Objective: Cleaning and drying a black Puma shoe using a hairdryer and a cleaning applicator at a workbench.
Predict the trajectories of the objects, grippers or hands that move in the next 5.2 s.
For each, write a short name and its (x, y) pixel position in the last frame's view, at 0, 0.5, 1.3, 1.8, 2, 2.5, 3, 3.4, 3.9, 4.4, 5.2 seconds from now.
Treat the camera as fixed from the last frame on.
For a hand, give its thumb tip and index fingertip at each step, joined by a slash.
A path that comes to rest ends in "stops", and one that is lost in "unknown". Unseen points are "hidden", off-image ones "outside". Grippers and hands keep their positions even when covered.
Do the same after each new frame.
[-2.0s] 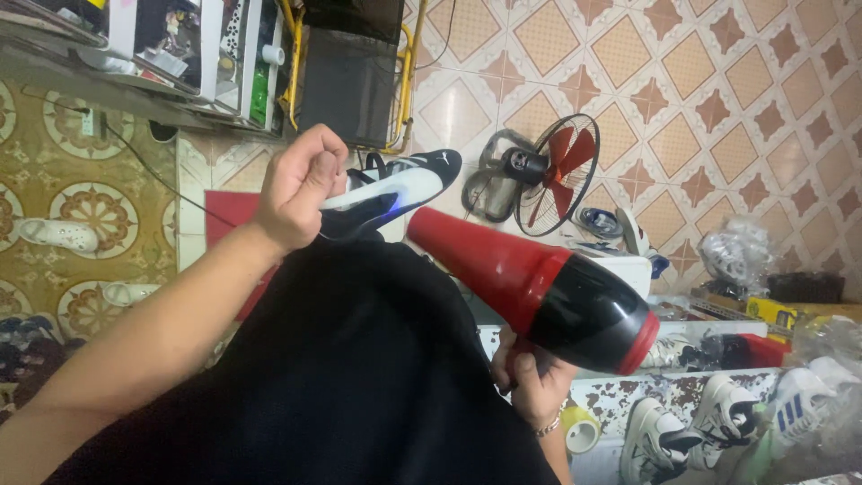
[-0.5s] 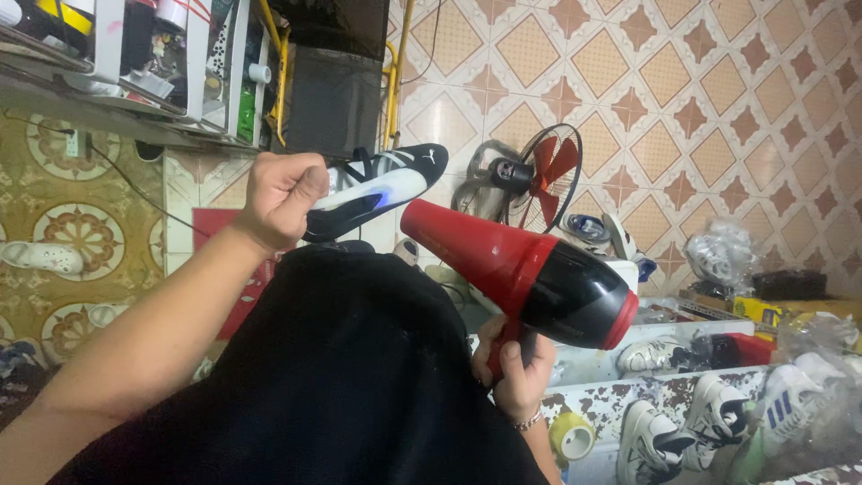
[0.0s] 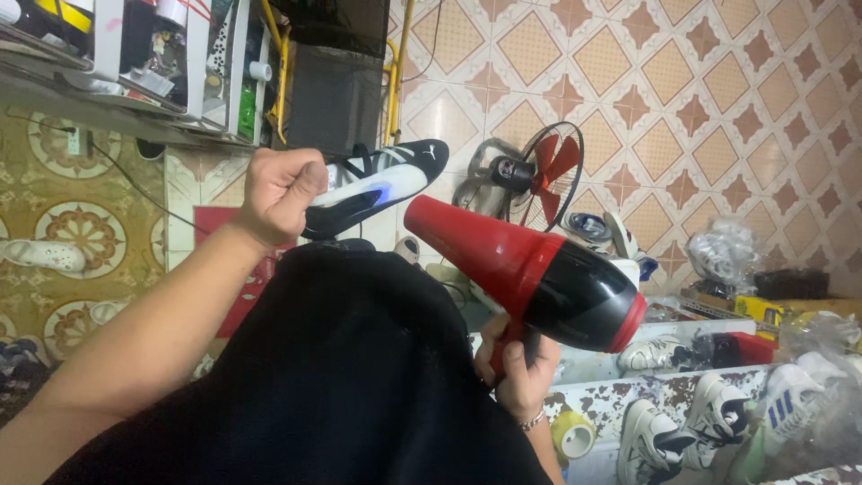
black and white Puma shoe: (370, 187) (368, 180) (365, 177) (368, 180) (368, 180) (368, 178) (370, 175) (372, 178) (374, 178) (386, 188) (394, 189)
red and black hairdryer: (533, 273) (542, 284) (581, 316) (580, 318) (583, 317) (580, 316) (568, 311) (569, 314) (564, 310) (564, 307) (595, 327)
left hand: (324, 164)/(316, 189) (312, 149)/(308, 182) (315, 141)/(309, 174) (321, 146)/(315, 175) (322, 147)/(314, 176) (323, 149)/(313, 175) (325, 149)/(316, 176) (327, 150)/(318, 175) (329, 152)/(318, 178) (327, 157)/(321, 188) (312, 156)/(311, 191)
right hand: (520, 346)/(503, 320) (525, 358)/(508, 328) (552, 382)/(535, 354) (549, 384)/(533, 355) (551, 385)/(535, 353) (551, 387)/(524, 353) (526, 379)/(531, 344) (532, 385)/(533, 339) (529, 383)/(519, 346) (532, 379)/(517, 342) (545, 383)/(529, 337)

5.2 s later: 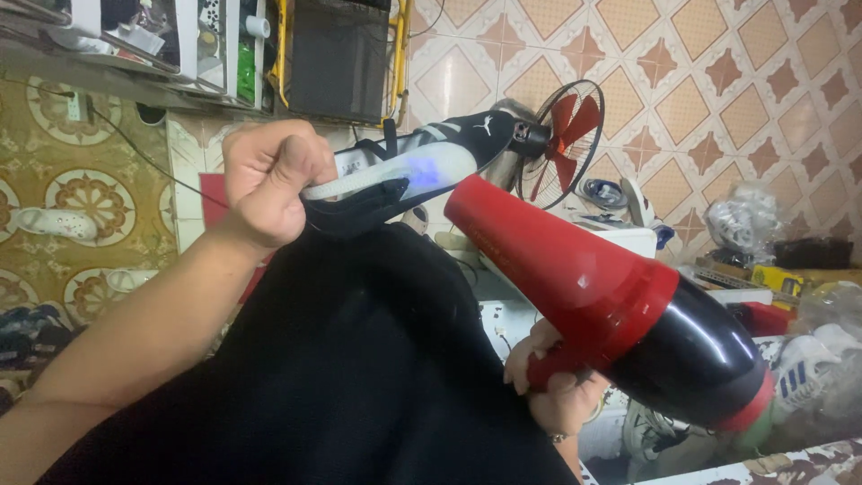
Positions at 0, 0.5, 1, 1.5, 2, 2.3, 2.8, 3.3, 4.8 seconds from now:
black and white Puma shoe: (395, 174) (404, 169) (490, 242) (484, 244) (482, 248) (487, 248) (484, 247) (479, 249) (475, 241)
red and black hairdryer: (622, 307) (671, 265) (650, 148) (599, 122) (585, 122) (590, 126) (589, 125) (583, 127) (563, 122)
left hand: (301, 144)/(308, 183) (277, 153)/(289, 201) (411, 275)/(381, 278) (454, 270)/(465, 281) (469, 310)/(466, 289) (458, 291)/(457, 287) (464, 289)/(468, 290) (455, 294)/(449, 297) (460, 350)/(468, 278)
right hand: (570, 370)/(551, 320) (590, 331)/(565, 315) (566, 252)/(570, 207) (539, 236)/(537, 178) (534, 240)/(525, 185) (539, 243)/(531, 187) (536, 243)/(528, 189) (532, 244)/(526, 186) (539, 230)/(517, 190)

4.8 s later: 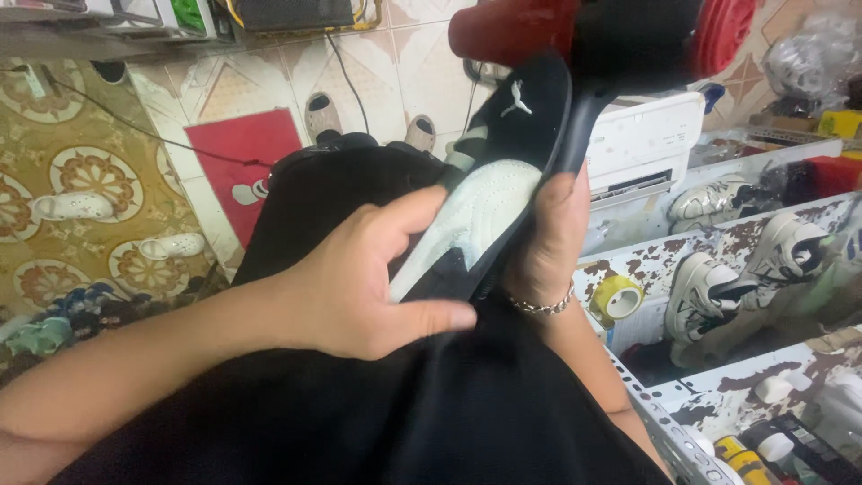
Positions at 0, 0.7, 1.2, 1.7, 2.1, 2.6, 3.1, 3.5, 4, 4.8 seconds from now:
black and white Puma shoe: (482, 195) (389, 72) (397, 78) (400, 89) (399, 90) (407, 88) (415, 86) (420, 85) (423, 81) (423, 78)
red and black hairdryer: (593, 34) (652, 187) (636, 214) (615, 217) (608, 219) (601, 216) (594, 212) (598, 214) (593, 211) (604, 208)
left hand: (463, 322)/(473, 240) (408, 152)/(398, 111) (415, 155)/(402, 111) (413, 166)/(382, 120) (413, 167)/(386, 124) (415, 163)/(396, 108) (419, 166)/(400, 107) (426, 167)/(401, 105) stops
right hand: (560, 178)/(538, 130) (606, 283)/(581, 269) (595, 295)/(568, 278) (590, 301)/(570, 274) (583, 299)/(571, 265) (580, 296)/(562, 274) (569, 292)/(557, 282) (572, 289)/(560, 272) (572, 291)/(560, 268) (578, 288)/(564, 262)

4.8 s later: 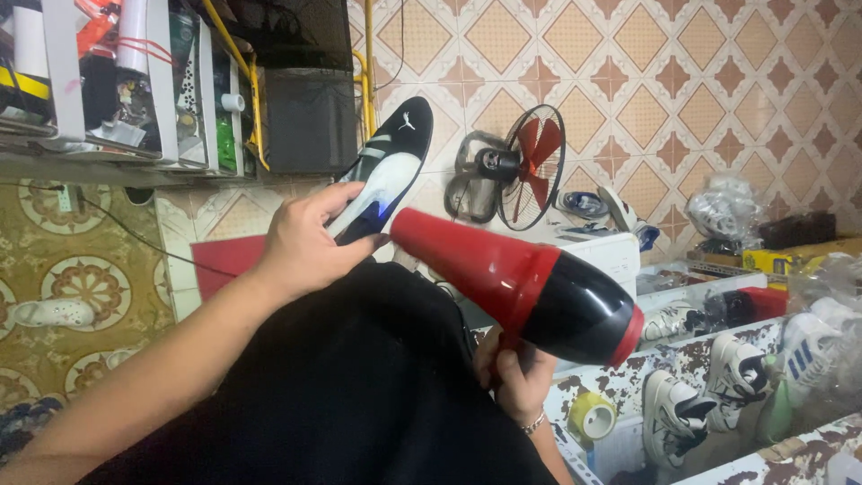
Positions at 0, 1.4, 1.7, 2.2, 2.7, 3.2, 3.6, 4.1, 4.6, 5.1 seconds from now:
black and white Puma shoe: (385, 172) (383, 172) (382, 172) (377, 171) (373, 176) (355, 186) (334, 200) (345, 206) (348, 210) (356, 204)
red and black hairdryer: (527, 284) (546, 291) (550, 290) (547, 291) (538, 290) (532, 282) (519, 280) (511, 284) (516, 282) (520, 280)
left hand: (381, 240)/(363, 186) (381, 239)/(372, 191) (382, 238)/(370, 188) (378, 234)/(366, 184) (339, 206)/(354, 169) (352, 235)/(354, 174) (303, 153)/(301, 153) (307, 148)/(313, 158) (308, 153)/(315, 166) (323, 171)/(322, 184)
right hand: (505, 352)/(496, 328) (521, 359)/(506, 329) (524, 361)/(504, 333) (523, 362)/(504, 335) (518, 361)/(502, 330) (529, 359)/(501, 324) (518, 359)/(494, 326) (507, 353)/(489, 330) stops

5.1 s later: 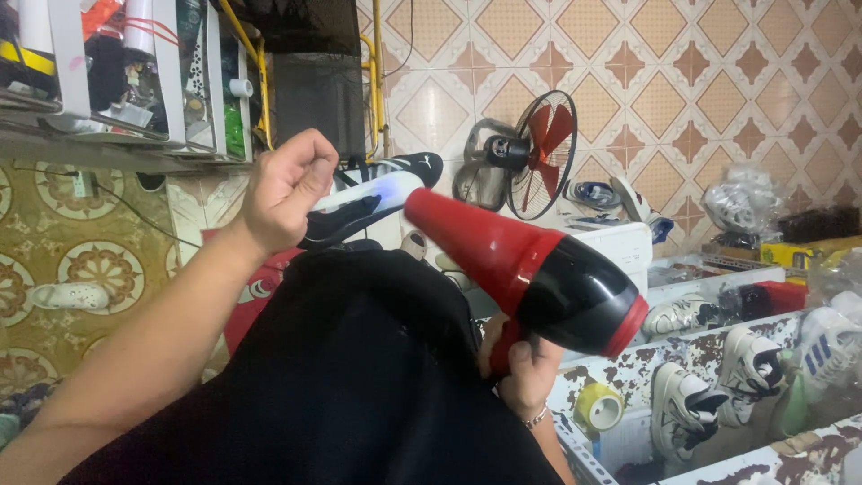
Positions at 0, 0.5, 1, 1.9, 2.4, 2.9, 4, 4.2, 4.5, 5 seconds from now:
black and white Puma shoe: (364, 195) (364, 190) (349, 167) (364, 170) (370, 170) (365, 170) (369, 163) stops
red and black hairdryer: (535, 272) (540, 276) (539, 289) (538, 275) (538, 275) (528, 299) (565, 288) stops
left hand: (329, 162)/(329, 175) (333, 167)/(325, 176) (321, 159)/(312, 164) (319, 164)/(313, 170) (321, 164)/(314, 170) (345, 168)/(331, 174) (348, 165)/(331, 172) (349, 168)/(334, 174) (352, 172)/(335, 179) (355, 174)/(338, 179)
right hand: (525, 347)/(505, 315) (533, 352)/(505, 327) (512, 364)/(514, 343) (504, 346)/(505, 315) (503, 343)/(507, 316) (510, 371)/(499, 332) (530, 360)/(524, 328) (520, 353)/(520, 324) stops

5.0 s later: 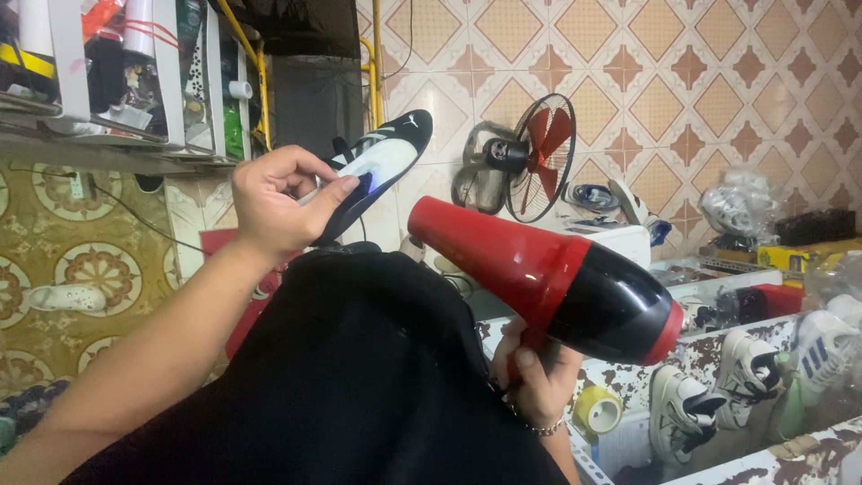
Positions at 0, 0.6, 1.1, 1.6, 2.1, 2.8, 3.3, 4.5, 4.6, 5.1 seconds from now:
left hand: (348, 179)/(331, 184) (347, 179)/(329, 183) (347, 191)/(333, 195) (355, 202)/(340, 204) (354, 205)/(339, 207) (365, 221)/(350, 227) (368, 230)/(350, 237) (363, 229)/(347, 240) (363, 228)/(348, 237) (356, 228)/(345, 235)

